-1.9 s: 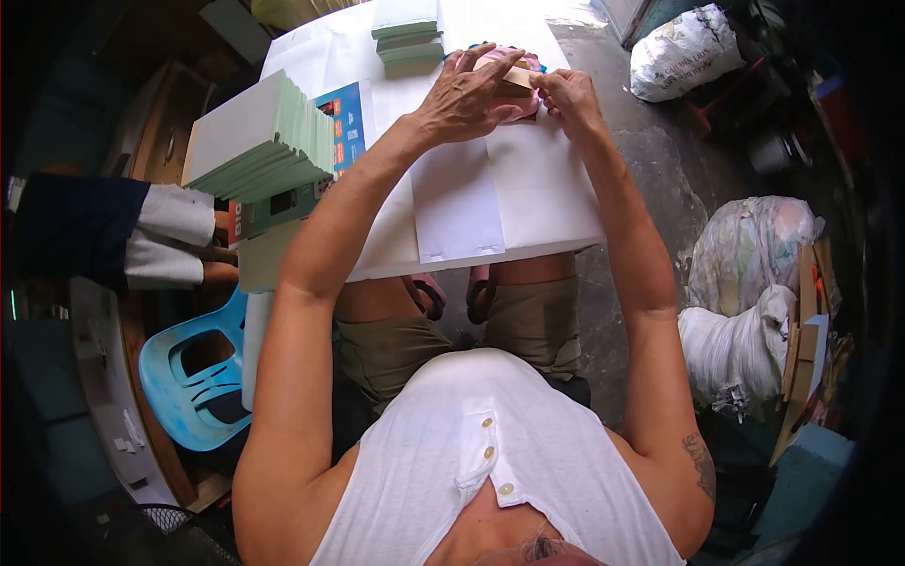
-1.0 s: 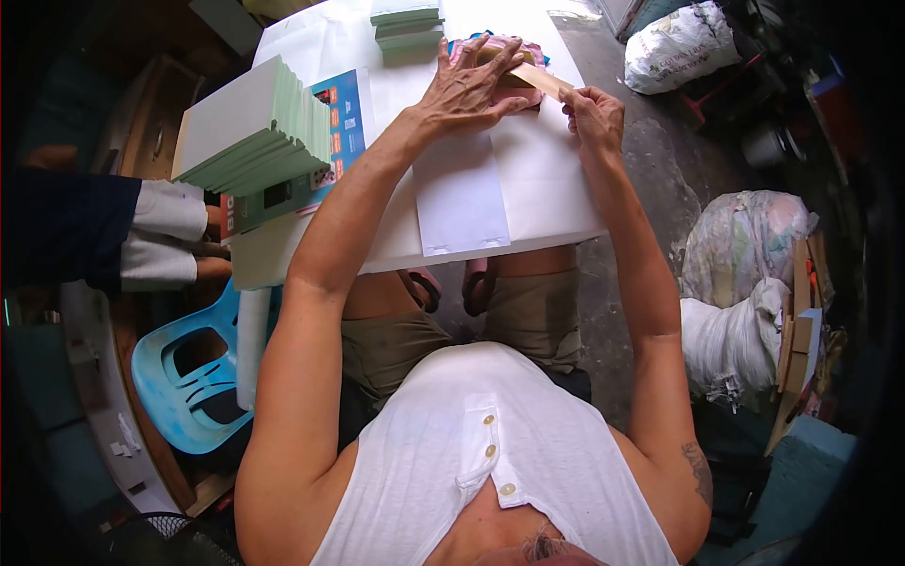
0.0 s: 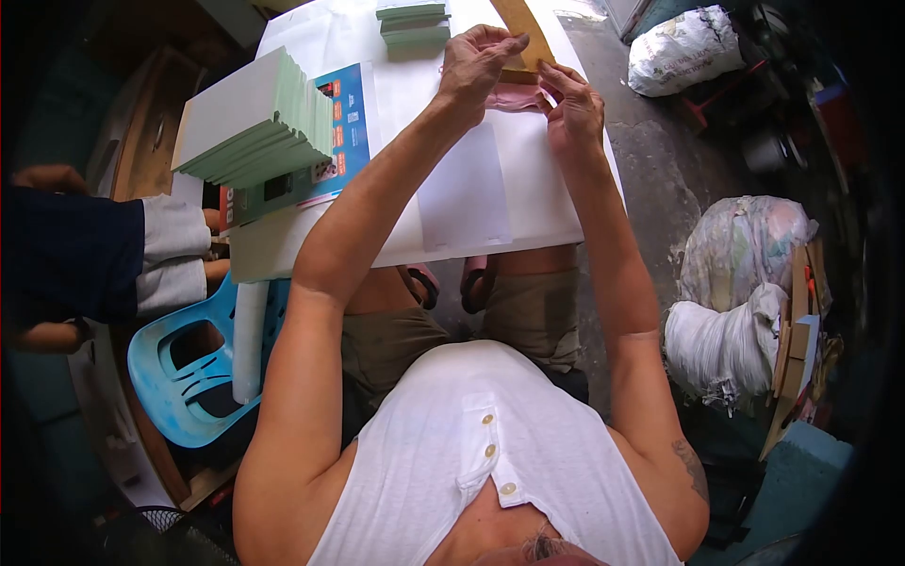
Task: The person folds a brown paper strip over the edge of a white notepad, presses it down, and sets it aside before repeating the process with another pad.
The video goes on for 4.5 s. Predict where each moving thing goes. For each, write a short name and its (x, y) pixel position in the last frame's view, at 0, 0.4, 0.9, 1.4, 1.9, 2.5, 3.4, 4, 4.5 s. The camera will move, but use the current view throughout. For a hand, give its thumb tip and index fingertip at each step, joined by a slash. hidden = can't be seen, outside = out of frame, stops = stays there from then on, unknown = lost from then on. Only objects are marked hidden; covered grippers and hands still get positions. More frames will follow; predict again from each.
brown paper strip: (522, 28) (522, 58) (534, 71) (556, 87) (593, 115) (554, 259) (469, 271) (470, 259) (468, 254)
left hand: (527, 37)/(508, 38) (536, 107)/(549, 36) (540, 106)/(547, 38) (539, 105)/(543, 37) (474, 52)/(467, 24) (497, 227)/(512, 167) (424, 271)/(425, 266) (427, 260)/(429, 265) (427, 252)/(423, 262)
right hand: (546, 62)/(545, 66) (540, 70)/(540, 75) (548, 78)/(546, 79) (578, 104)/(580, 114) (619, 144)/(621, 145) (602, 264)/(603, 253) (513, 268)/(525, 266) (513, 248)/(520, 253) (511, 244)/(519, 253)

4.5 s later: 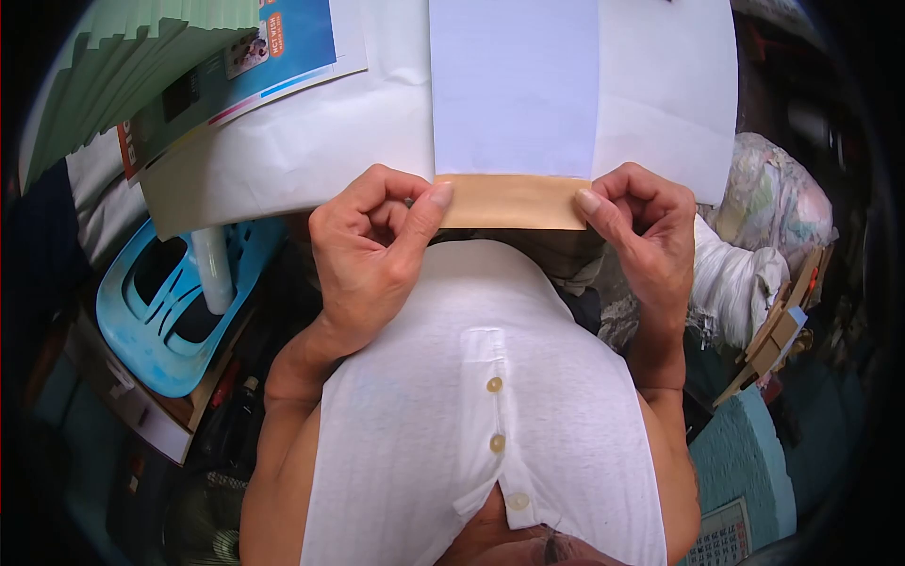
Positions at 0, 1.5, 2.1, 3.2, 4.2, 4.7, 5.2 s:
brown paper strip: (512, 201) (513, 200) (509, 201) (508, 198) (511, 183) (511, 177) (511, 170)
left hand: (441, 191)/(434, 207) (438, 186)/(434, 206) (439, 185)/(433, 206) (435, 179)/(431, 203) (491, 178)/(518, 67) (504, 165)/(551, 60) (461, 95)/outside

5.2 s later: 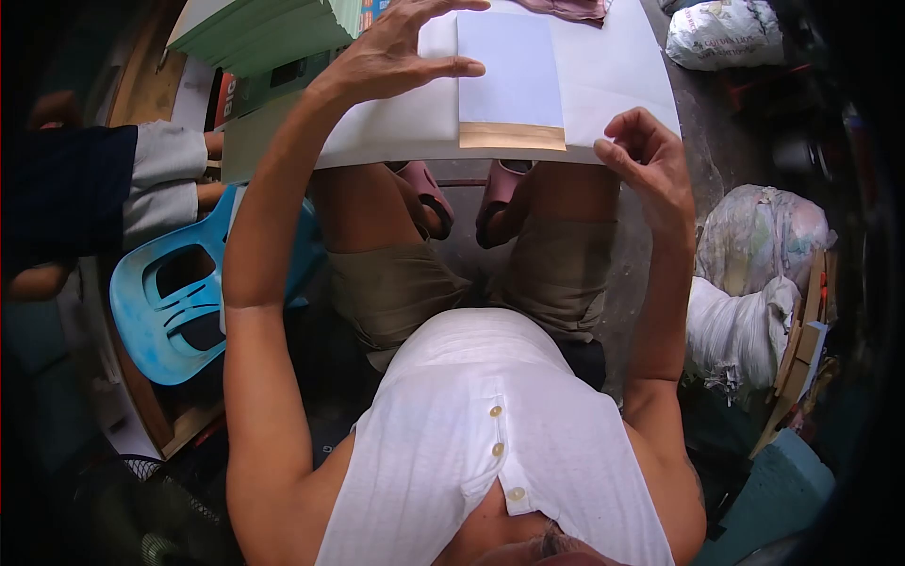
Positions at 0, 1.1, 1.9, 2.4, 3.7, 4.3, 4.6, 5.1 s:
brown paper strip: (512, 136) (582, 12) (508, 150) (507, 150) (507, 133) stops
white notepad: (509, 78) (536, 74) (501, 78) (501, 79) (503, 73) (501, 79) stops
left hand: (476, 82)/(484, 15) outside (480, 143)/(493, 107) (477, 142)/(482, 86) (464, 123)/(457, 115) (461, 129)/(454, 120) stops
right hand: (590, 145)/(605, 140) (610, 59)/(623, 18) (548, 143)/(547, 127) (548, 151)/(549, 122) (565, 130)/(561, 127) stops

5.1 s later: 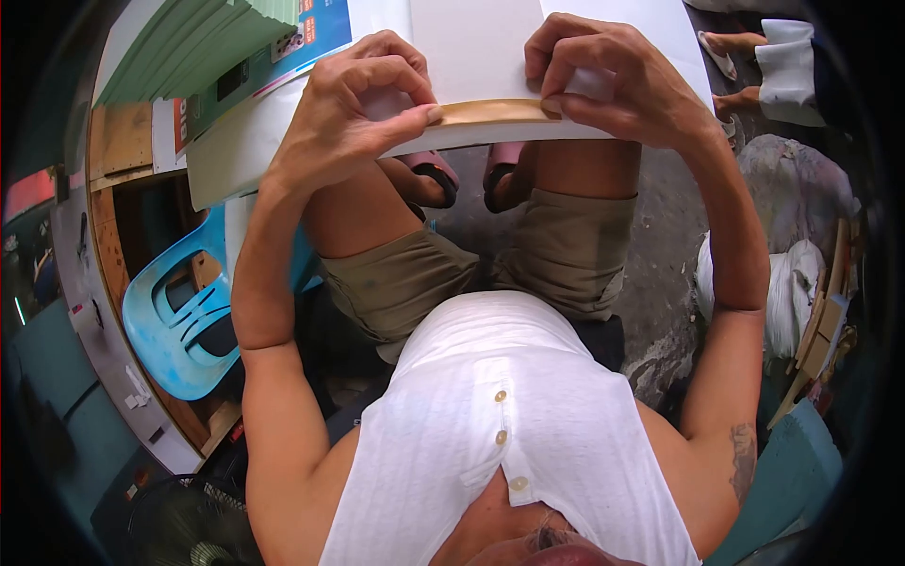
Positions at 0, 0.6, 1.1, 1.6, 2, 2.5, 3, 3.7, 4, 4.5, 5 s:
brown paper strip: (492, 110) (490, 109) (513, 108) (503, 111) (501, 112) (511, 115) (498, 117) (484, 118) (475, 110) (510, 117) (514, 114)
white notepad: (478, 51) (481, 47) (479, 25) (478, 20) (480, 26) (515, 29) (498, 25) (457, 36) (470, 39) (466, 39) (473, 28)
left hand: (434, 116)/(424, 108) (409, 83)/(408, 59) (491, 110)/(480, 87) (480, 109)/(474, 93) (473, 107)/(469, 97) (484, 114)/(497, 87) (492, 133)/(505, 121) (422, 141)/(427, 113) (385, 131)/(373, 99) (471, 138)/(467, 123) (529, 136)/(526, 124)
right hand: (559, 103)/(559, 94) (556, 68)/(542, 36) (539, 94)/(538, 88) (521, 104)/(530, 99) (527, 101)/(531, 93) (548, 94)/(554, 59) (540, 149)/(544, 99) (530, 132)/(530, 83) (542, 130)/(521, 89) (578, 139)/(572, 103) (513, 194)/(551, 99)

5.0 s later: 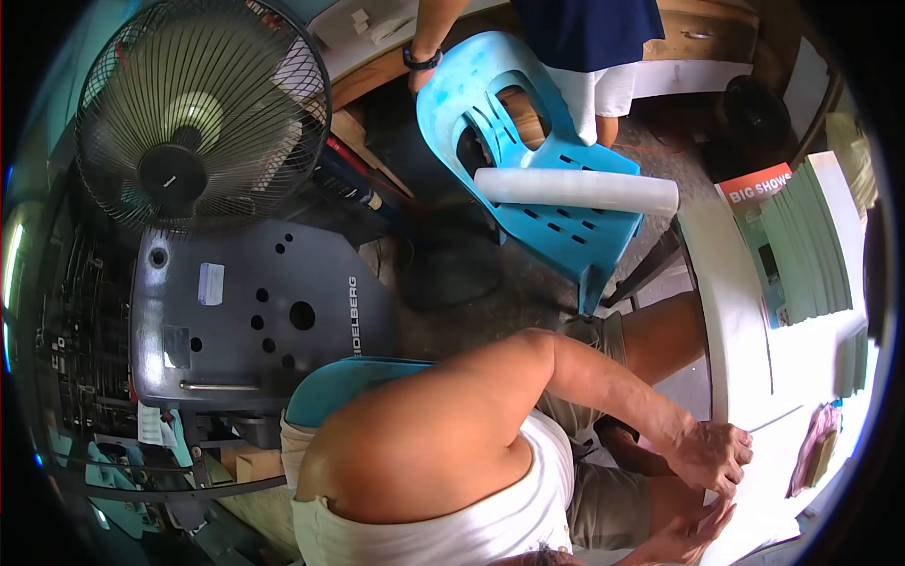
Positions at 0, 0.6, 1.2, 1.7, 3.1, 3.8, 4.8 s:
brown paper strip: (724, 484) (720, 481) (736, 461) (766, 466) (835, 174) (834, 167) hidden
white notepad: (771, 456) (751, 464) (766, 444) (786, 440) (846, 227) (847, 222) (839, 208)
left hand: (705, 488)/(715, 488) (737, 416)/(760, 416) (724, 444)/(763, 436) (761, 446)/(787, 450) (811, 180)/(823, 152) (821, 177)/(809, 150) unknown
right hand: (695, 504)/(734, 506) (706, 532)/(723, 529) (722, 497)/(737, 503) (755, 480)/(778, 491) unknown

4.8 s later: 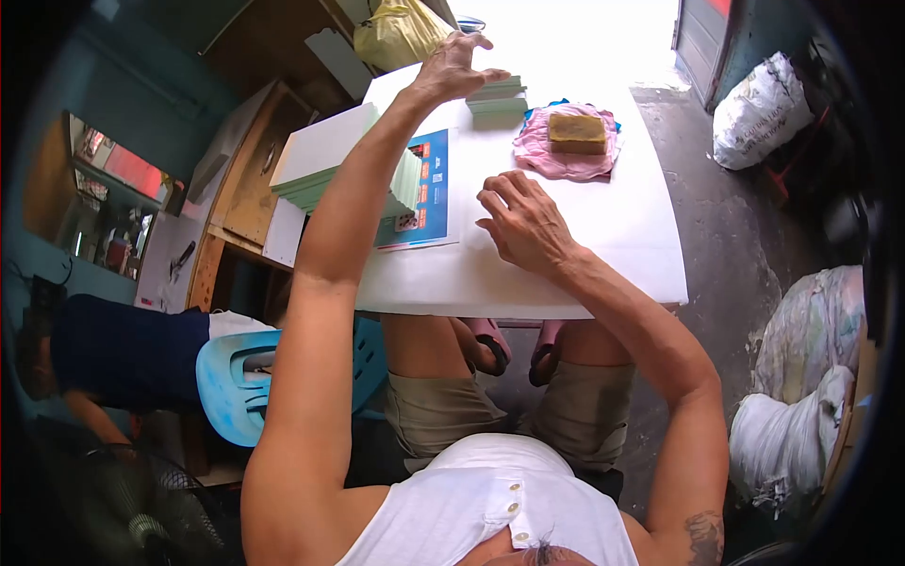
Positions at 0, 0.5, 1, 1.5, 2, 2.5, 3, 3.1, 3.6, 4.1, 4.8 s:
white notepad: (493, 78) (504, 85) (499, 81) (513, 98) (523, 267) (549, 268) (549, 258) (548, 259) (532, 233) (533, 251) (511, 261)
brown paper strip: hidden hidden hidden hidden hidden hidden hidden hidden hidden (489, 315) (538, 341)
left hand: (508, 71)/(483, 43) (535, 78)/(479, 47) (521, 84)/(469, 54) (537, 119)/(490, 69) (480, 307)/(525, 240) (531, 300)/(558, 257) (546, 278)/(554, 236) (544, 281)/(553, 236) (522, 248)/(538, 194) (527, 243)/(535, 195) (495, 320)/(467, 265)
right hand: (484, 223)/(485, 201) (486, 221)/(484, 202) (487, 218)/(484, 196) (494, 205)/(496, 183) (608, 261)/(612, 246) (611, 284)/(617, 269) (622, 296)/(628, 285) (603, 302)/(607, 291) (526, 289)/(518, 265) (510, 319)/(496, 305) (551, 304)/(549, 281)

